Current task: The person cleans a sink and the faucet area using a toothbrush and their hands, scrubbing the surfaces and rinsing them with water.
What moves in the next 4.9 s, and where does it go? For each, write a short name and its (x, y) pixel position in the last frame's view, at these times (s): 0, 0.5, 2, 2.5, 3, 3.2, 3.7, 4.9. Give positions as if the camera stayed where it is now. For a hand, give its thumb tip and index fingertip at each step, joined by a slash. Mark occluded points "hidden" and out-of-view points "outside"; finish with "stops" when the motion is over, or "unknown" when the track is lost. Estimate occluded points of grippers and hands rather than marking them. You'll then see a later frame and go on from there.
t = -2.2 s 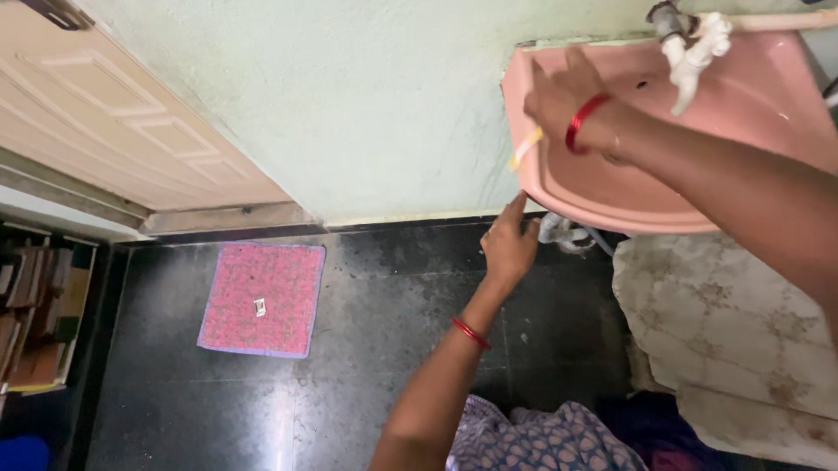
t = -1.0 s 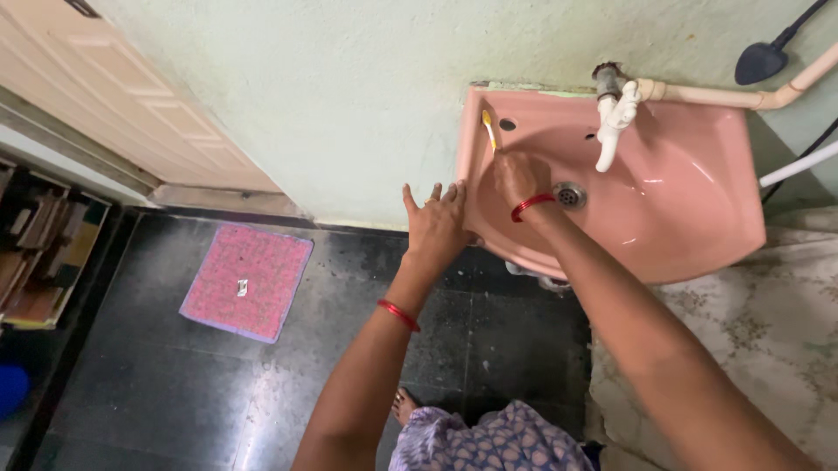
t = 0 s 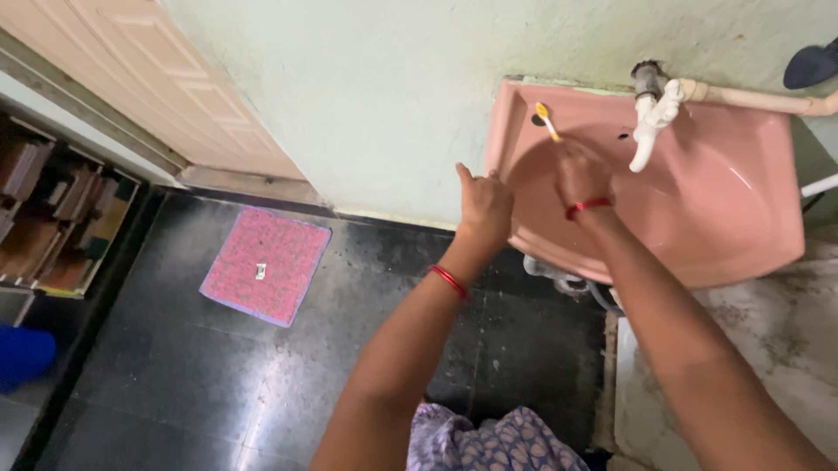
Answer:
yellow and white toothbrush: (557, 137) (532, 172) (520, 207) (524, 187) (529, 142) (520, 215) (552, 143) (540, 177)
left hand: (496, 211)/(493, 173) (514, 230)/(498, 162) (513, 232)/(499, 157) stops
right hand: (566, 165)/(561, 152) (531, 183)/(539, 191) (517, 221)/(519, 220) (525, 205)/(538, 214) (532, 148)/(535, 147) (524, 230)/(531, 232) (553, 154)/(555, 149) (549, 185)/(562, 188)

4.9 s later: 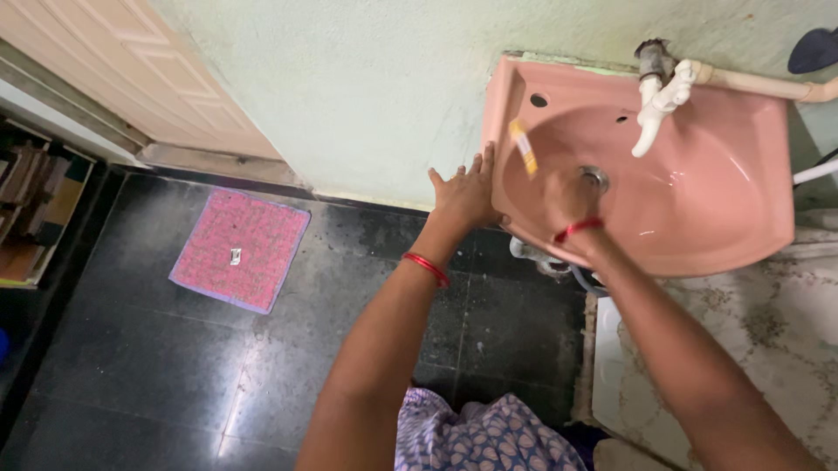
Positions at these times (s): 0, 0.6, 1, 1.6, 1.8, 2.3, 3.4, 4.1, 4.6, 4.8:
yellow and white toothbrush: (532, 166) (529, 167) (530, 122) (509, 219) (532, 254) (544, 272) (622, 305) (612, 300) (563, 291) (574, 297)
left hand: (506, 226)/(488, 141) (509, 225)/(491, 141) (508, 222)/(490, 140) (507, 228)/(481, 157) (508, 223)/(476, 163) (492, 229)/(481, 191) (561, 266)/(570, 254) (495, 238)/(485, 196) (493, 235)/(489, 203) (493, 236)/(490, 205)
right hand: (541, 175)/(553, 178) (533, 180)/(539, 185) (526, 127)/(531, 134) (509, 225)/(516, 234) (541, 264)/(524, 235) (543, 293)/(550, 286) (624, 321)/(632, 308) (611, 314)/(618, 293) (566, 314)/(568, 300) (581, 326)/(587, 302)

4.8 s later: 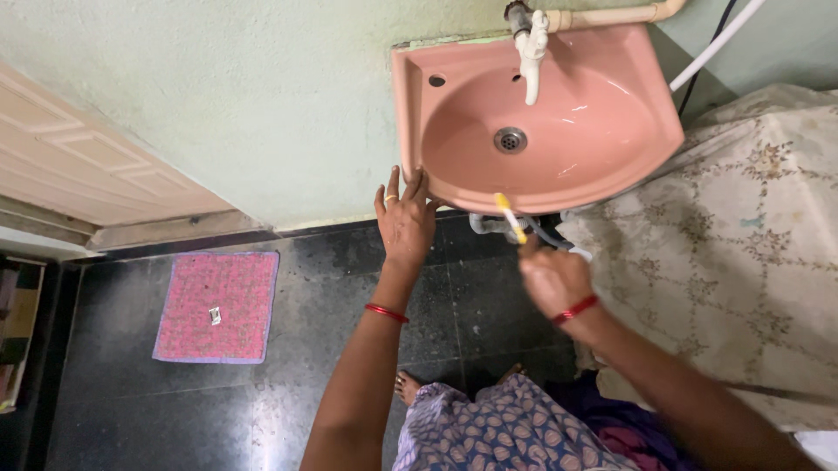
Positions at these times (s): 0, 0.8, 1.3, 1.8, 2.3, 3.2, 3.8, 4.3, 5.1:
yellow and white toothbrush: (520, 235) (526, 236) (642, 204) (642, 207) (627, 211) (627, 209) (656, 199) (560, 235) (499, 217)
left hand: (434, 201)/(423, 174) (501, 210)/(495, 191) (532, 212)/(529, 200) (533, 207)/(534, 196) (532, 205)/(530, 192) (532, 202)/(533, 187) (530, 212)/(533, 196) (445, 210)/(430, 162) (459, 212)/(410, 143)
right hand: (532, 258)/(532, 237) (533, 252)/(543, 243) (647, 219)/(647, 194) (654, 227)/(650, 200) (632, 229)/(631, 227) (643, 231)/(636, 205) (658, 217)/(656, 207) (571, 250)/(554, 221) (507, 225)/(489, 207)

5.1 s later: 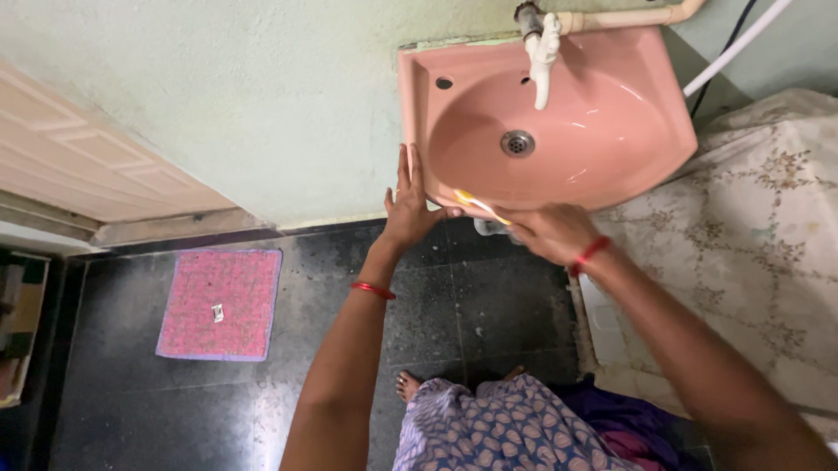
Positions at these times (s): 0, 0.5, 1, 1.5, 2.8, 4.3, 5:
yellow and white toothbrush: (501, 220) (509, 227) (506, 226) (484, 217) (679, 152) (584, 94) (573, 100)
left hand: (461, 214)/(410, 144) (457, 220)/(402, 180) (447, 211)/(400, 152) (439, 203)/(404, 150) (554, 217)/(555, 191) (545, 70)/(520, 27) (544, 74)/(515, 34)
right hand: (510, 228)/(491, 210) (520, 234)/(498, 210) (517, 239)/(496, 203) (496, 232)/(483, 201) (685, 168)/(678, 143) (592, 106)/(598, 98) (571, 113)/(579, 113)

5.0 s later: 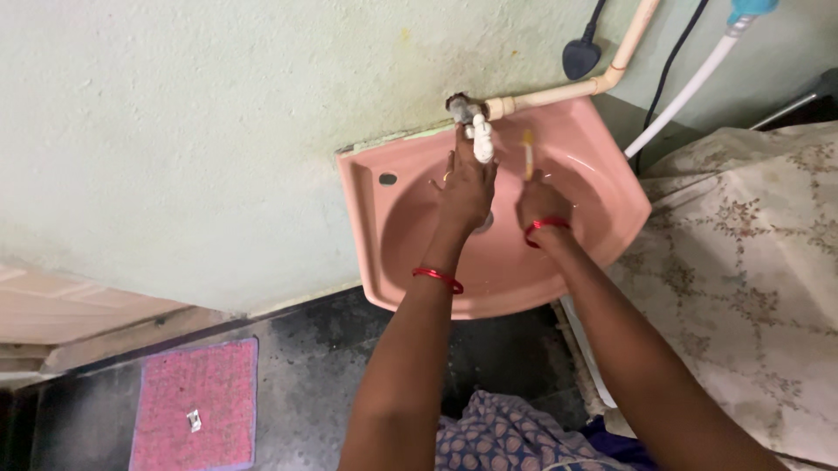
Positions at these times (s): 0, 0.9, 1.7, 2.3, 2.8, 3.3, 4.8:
yellow and white toothbrush: (529, 173) (578, 155) (566, 138) (533, 163) (570, 151) (538, 167) (557, 186)
right hand: (530, 187)/(537, 183) (571, 172)/(580, 169) (561, 155)/(569, 152) (543, 181)/(550, 178) (564, 176)/(569, 178) (537, 194)/(535, 194) (556, 200)/(565, 198)

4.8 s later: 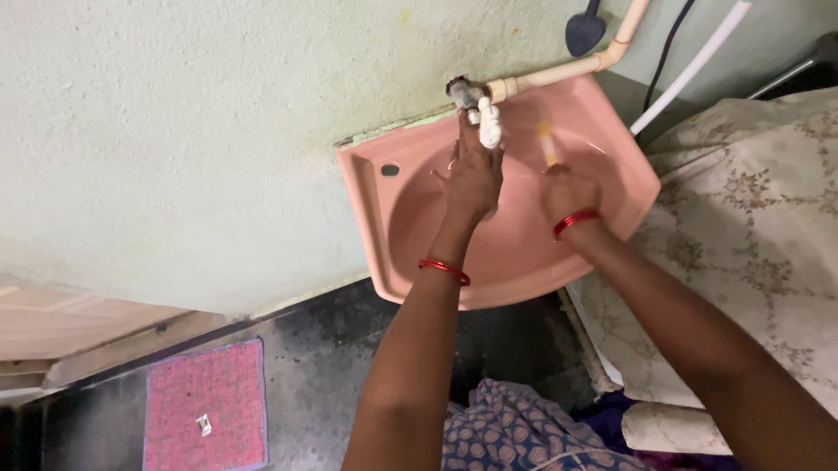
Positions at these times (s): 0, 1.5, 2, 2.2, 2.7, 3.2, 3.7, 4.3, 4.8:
yellow and white toothbrush: (554, 166) (439, 202) (455, 157) (530, 144) (515, 181) (511, 171) (512, 173) (531, 161) (531, 159)
left hand: (504, 145)/(463, 110) (500, 145)/(461, 116) (501, 148)/(462, 119) (498, 146)/(464, 116) (491, 146)/(484, 130) (492, 148)/(474, 129) (486, 151)/(474, 132) (486, 149)/(479, 128) (482, 152)/(475, 134)
right hand: (554, 180)/(563, 178) (452, 217)/(460, 211) (472, 200)/(480, 193) (532, 163)/(526, 158) (516, 196)/(516, 162) (513, 181)/(504, 181) (516, 184)/(505, 195) (535, 152)/(519, 174) (537, 153)/(523, 178)

